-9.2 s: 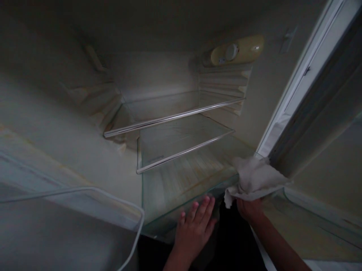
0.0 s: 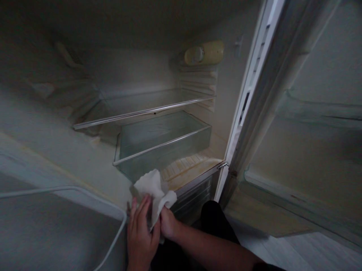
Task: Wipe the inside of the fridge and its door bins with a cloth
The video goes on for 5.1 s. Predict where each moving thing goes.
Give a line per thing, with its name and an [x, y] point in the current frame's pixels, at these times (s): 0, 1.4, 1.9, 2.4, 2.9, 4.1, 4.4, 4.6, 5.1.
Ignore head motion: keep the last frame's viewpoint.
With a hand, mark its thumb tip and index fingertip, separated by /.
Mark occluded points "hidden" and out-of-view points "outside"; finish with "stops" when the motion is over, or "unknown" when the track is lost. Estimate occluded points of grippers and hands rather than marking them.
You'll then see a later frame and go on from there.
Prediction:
white cleaning cloth: [154, 194] hidden [299, 102] [331, 96] [299, 106] [320, 104] [332, 108] [332, 103] outside
fridge door with clear bins: [311, 135] outside outside outside outside outside outside outside outside
left hand: [157, 214]/[151, 199] [286, 202]/[262, 187] [292, 203]/[264, 187] [293, 204]/[265, 185] [291, 203]/[269, 182] [295, 204]/[267, 184] [293, 204]/[265, 185] [290, 203]/[264, 184] [294, 201]/[266, 185]

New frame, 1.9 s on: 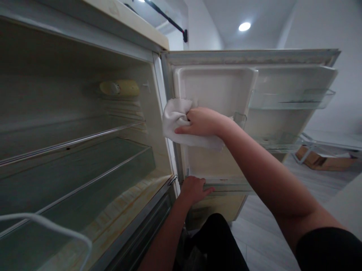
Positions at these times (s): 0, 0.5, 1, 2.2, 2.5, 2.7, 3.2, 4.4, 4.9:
white cleaning cloth: [189, 124] [199, 120] [191, 126] [199, 124] [203, 126] [201, 124] [215, 129] [224, 125] [293, 53]
fridge door with clear bins: [246, 124] [245, 125] [246, 124] [241, 124] [241, 124] [241, 124] [239, 123] [242, 121] [239, 124]
right hand: [176, 132]/[188, 126] [199, 123]/[212, 131] [175, 132]/[186, 127] [196, 132]/[200, 125] [184, 121]/[183, 119] [185, 125]/[184, 121] [215, 139]/[214, 118] [231, 127]/[227, 123] [272, 77]/[258, 64]

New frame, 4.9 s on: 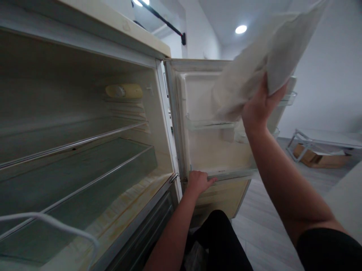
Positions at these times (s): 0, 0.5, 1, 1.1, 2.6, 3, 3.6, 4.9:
white cleaning cloth: [266, 64] [201, 97] [213, 110] [204, 114] hidden [254, 85] [288, 98] [287, 87]
fridge door with clear bins: [233, 122] [235, 122] [236, 121] [236, 121] [231, 124] [225, 126] [223, 127] [222, 127]
left hand: [219, 178]/[205, 180] [217, 179]/[204, 181] [216, 179]/[203, 181] [216, 178]/[203, 181] [218, 188]/[209, 181] [228, 187]/[217, 186] [226, 191]/[215, 190] [226, 192]/[215, 190]
right hand: [252, 80]/[243, 71] [198, 114]/[187, 98] [214, 112]/[211, 105] [208, 114]/[204, 112] unknown

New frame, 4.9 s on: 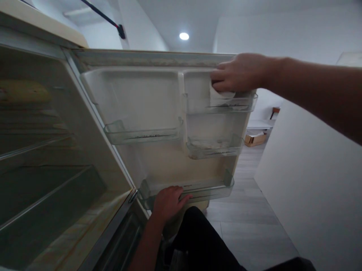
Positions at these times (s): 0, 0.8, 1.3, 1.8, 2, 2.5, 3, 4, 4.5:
white cleaning cloth: [222, 92] hidden hidden [202, 112] [196, 104] [201, 105] [232, 104] [200, 132] [216, 130]

